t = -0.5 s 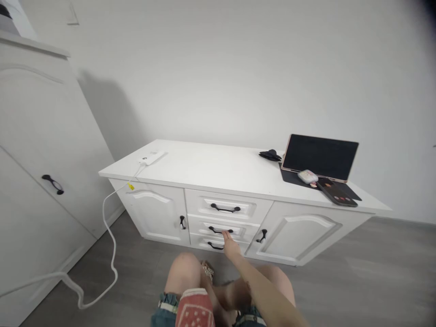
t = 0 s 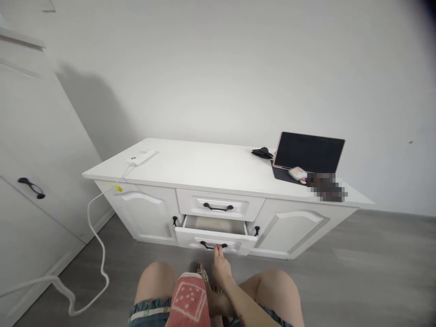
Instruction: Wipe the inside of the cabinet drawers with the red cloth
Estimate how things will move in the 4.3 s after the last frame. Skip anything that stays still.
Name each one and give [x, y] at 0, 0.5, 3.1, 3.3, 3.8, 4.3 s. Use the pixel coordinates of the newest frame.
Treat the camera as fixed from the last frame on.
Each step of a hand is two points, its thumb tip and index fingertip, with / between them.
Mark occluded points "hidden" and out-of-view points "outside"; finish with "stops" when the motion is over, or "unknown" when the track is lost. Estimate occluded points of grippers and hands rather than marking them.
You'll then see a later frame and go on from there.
red patterned cloth: hidden [189, 266] [201, 257] [209, 261] [222, 226] [225, 251]
white drawer with black handle: [214, 242] [215, 263] hidden [212, 285] stops
right hand: [217, 263]/[215, 246] [218, 286]/[212, 266] [208, 264]/[195, 255] [217, 270]/[207, 264] [229, 230]/[220, 220] [233, 262]/[222, 247]

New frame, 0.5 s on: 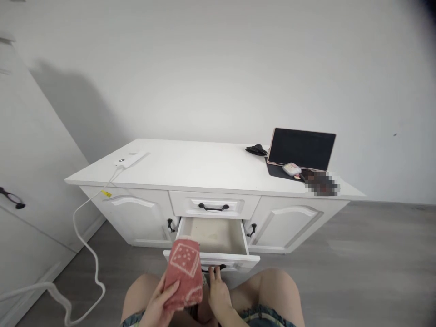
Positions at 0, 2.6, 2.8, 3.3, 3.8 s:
red patterned cloth: [184, 272] [197, 259] [206, 263] [219, 225] [222, 251]
white drawer with black handle: [212, 264] hidden [209, 287] stops
right hand: [216, 288]/[209, 268] [205, 266]/[192, 258] [214, 271]/[203, 266] [225, 229]/[216, 219] [230, 262]/[219, 247]

